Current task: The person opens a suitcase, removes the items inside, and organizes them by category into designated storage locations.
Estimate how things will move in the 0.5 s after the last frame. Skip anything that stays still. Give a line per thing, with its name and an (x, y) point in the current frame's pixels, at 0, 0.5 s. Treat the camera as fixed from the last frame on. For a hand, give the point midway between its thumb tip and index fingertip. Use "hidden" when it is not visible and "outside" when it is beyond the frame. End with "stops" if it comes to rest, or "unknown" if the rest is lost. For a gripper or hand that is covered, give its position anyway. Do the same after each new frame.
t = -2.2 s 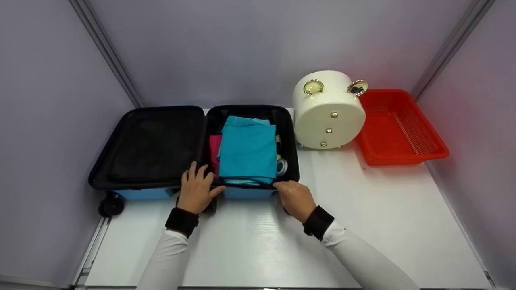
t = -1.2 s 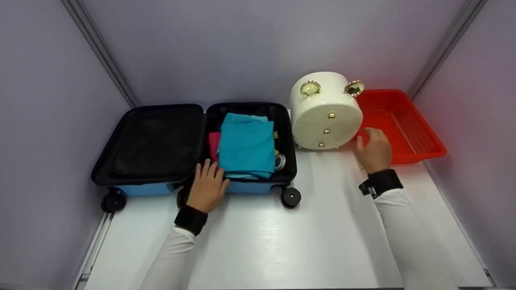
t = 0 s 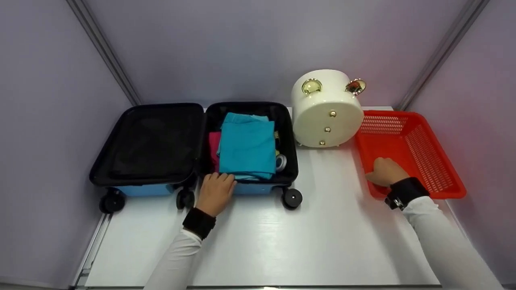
right hand: (369, 176) (362, 148)

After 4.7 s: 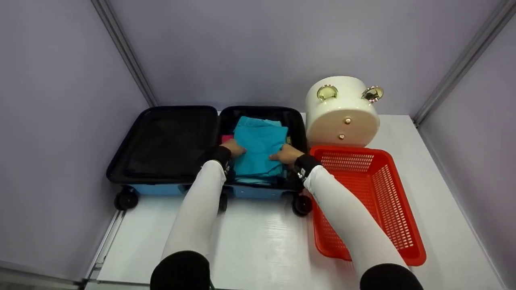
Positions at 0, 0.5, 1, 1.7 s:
dark teal folded garment: (260, 151) (261, 146) (266, 153) (270, 156)
left hand: (241, 147) (242, 144) (246, 141) (254, 144)
right hand: (273, 154) (270, 142) (277, 149) (289, 153)

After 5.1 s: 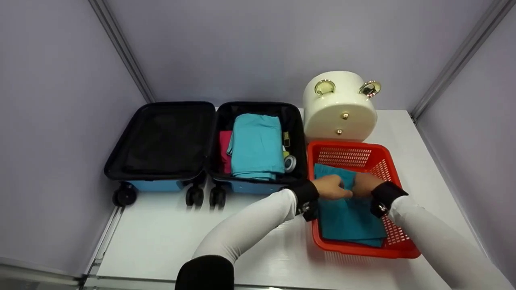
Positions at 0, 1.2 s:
left hand: (344, 193) (238, 133)
right hand: (353, 189) (285, 135)

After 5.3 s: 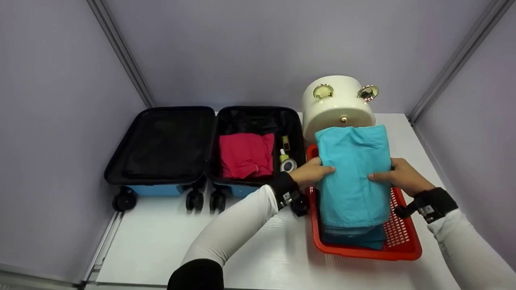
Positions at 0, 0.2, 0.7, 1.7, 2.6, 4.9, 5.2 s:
light blue folded garment: (354, 179) (352, 188) (349, 200) (347, 203) (347, 203) (350, 199) (350, 199)
pink folded garment: (247, 155) (247, 155) (247, 155) (247, 155) (247, 155) (251, 153) (257, 148)
left hand: (333, 164) (333, 169) (331, 175) (340, 189) (337, 178) unknown
right hand: (369, 168) (369, 180) (366, 193) (339, 188) (339, 183) (273, 154) (269, 154)

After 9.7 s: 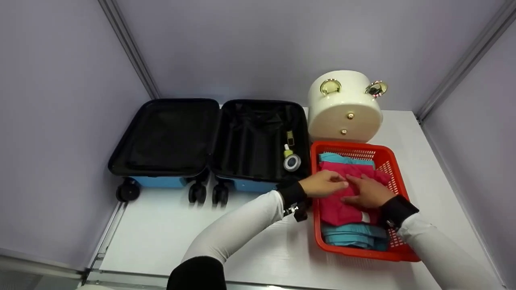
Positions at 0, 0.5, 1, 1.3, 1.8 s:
left hand: (346, 183) (311, 171) (288, 179) stops
right hand: (343, 186) (324, 183) (316, 185) (313, 185) (317, 186)

